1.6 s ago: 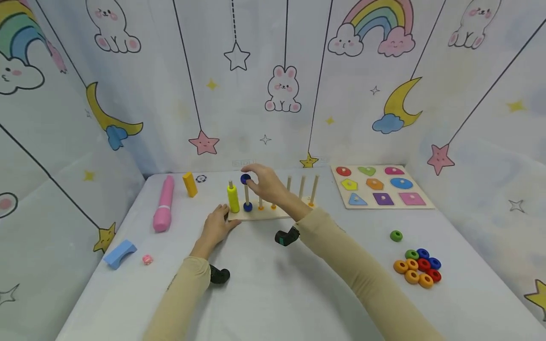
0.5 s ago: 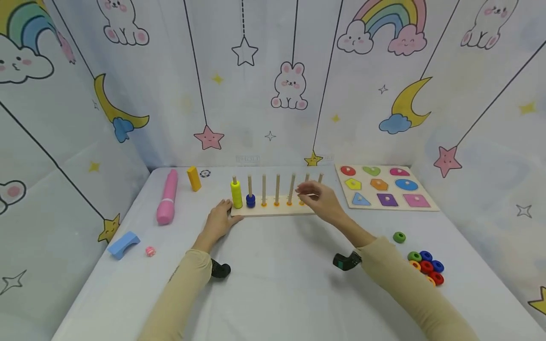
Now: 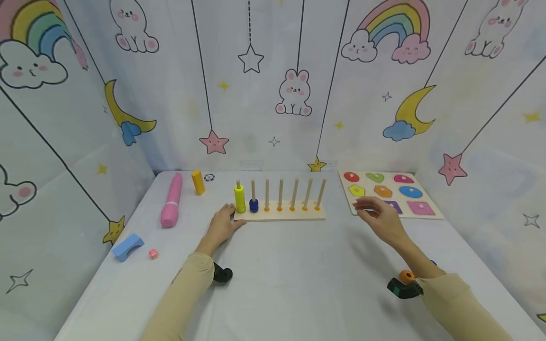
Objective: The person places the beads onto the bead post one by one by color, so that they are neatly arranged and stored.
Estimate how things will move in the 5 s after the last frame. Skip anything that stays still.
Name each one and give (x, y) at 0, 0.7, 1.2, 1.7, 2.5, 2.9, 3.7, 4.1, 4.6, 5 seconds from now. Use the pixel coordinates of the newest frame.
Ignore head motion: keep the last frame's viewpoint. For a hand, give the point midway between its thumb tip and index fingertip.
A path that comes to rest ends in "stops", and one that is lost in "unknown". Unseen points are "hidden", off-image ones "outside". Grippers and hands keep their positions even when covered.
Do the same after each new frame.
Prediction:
blue bead: hidden hidden (429, 264) (420, 257) (374, 219) (318, 199) (281, 177) (253, 177) (252, 197) (252, 197)
right hand: (360, 207) (428, 257) (430, 262) (423, 256) (376, 217) (320, 197) (281, 174) (253, 174) (252, 172) (272, 184)

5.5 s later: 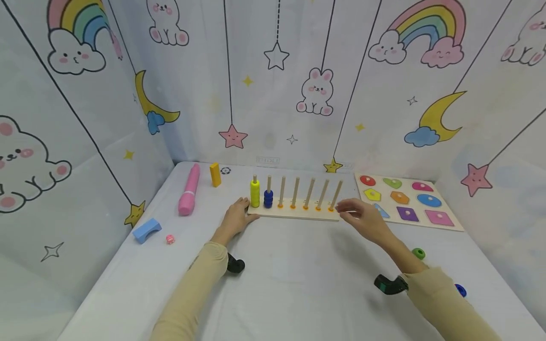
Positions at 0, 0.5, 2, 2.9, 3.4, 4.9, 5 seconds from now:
blue bead: (461, 290) (461, 290) (461, 290) (461, 290) (461, 290) (291, 171) (284, 170)
right hand: (341, 210) (415, 248) (435, 259) (481, 299) (472, 291) (291, 172) (284, 171)

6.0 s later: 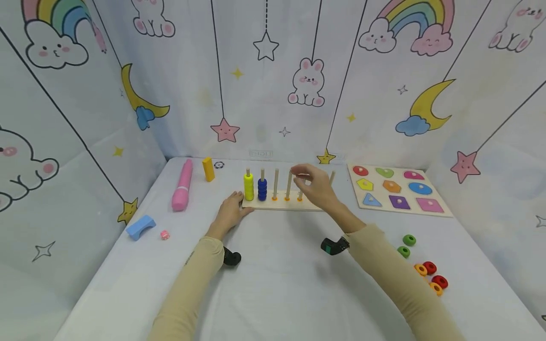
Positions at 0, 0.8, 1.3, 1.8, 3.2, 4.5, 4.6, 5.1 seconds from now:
green bead: (409, 241) (409, 241) (409, 241) (409, 241) (323, 187) (275, 196) stops
right hand: (295, 175) (399, 223) (446, 254) (430, 247) (322, 186) (302, 176) (311, 182) (362, 207)

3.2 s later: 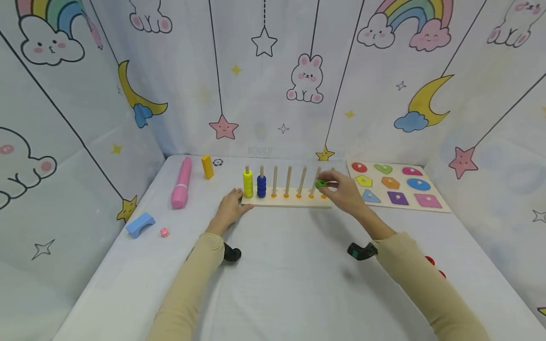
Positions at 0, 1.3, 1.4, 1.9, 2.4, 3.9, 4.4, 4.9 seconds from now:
green bead: (322, 184) (274, 193) stops
green bead: (402, 247) (402, 247) (402, 247) (402, 247) (402, 247) (404, 246) (401, 248) (344, 204)
right hand: (321, 183) (301, 173) (310, 179) (361, 203) (384, 215) (390, 243) (400, 242) (344, 202)

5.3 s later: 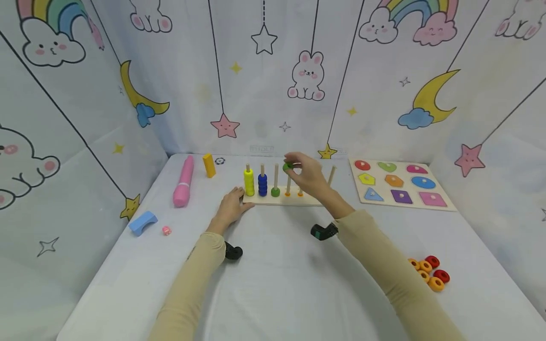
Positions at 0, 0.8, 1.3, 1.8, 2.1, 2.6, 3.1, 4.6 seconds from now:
green bead: (288, 167) (275, 187) stops
red bead: (441, 276) (441, 276) (441, 276) (441, 276) (440, 274) (442, 270) (430, 240) (287, 191)
right hand: (287, 165) (303, 171) (365, 215) (436, 250) (444, 265) (446, 265) (434, 235) (295, 159)

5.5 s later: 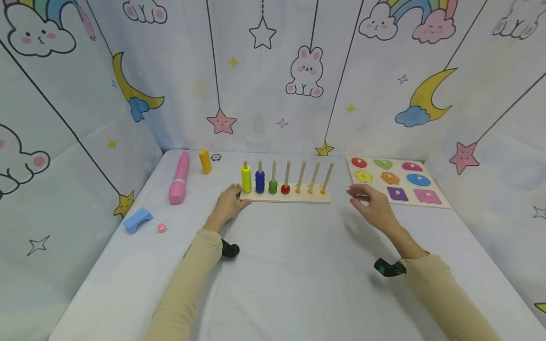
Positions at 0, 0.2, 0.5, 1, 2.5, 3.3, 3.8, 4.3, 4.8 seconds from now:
red bead: (425, 256) (425, 256) (425, 256) (425, 256) (311, 169) (290, 161) (286, 185) stops
right hand: (352, 194) (374, 203) (399, 216) (427, 240) (311, 166) (288, 158) (309, 170) (368, 211) (423, 251)

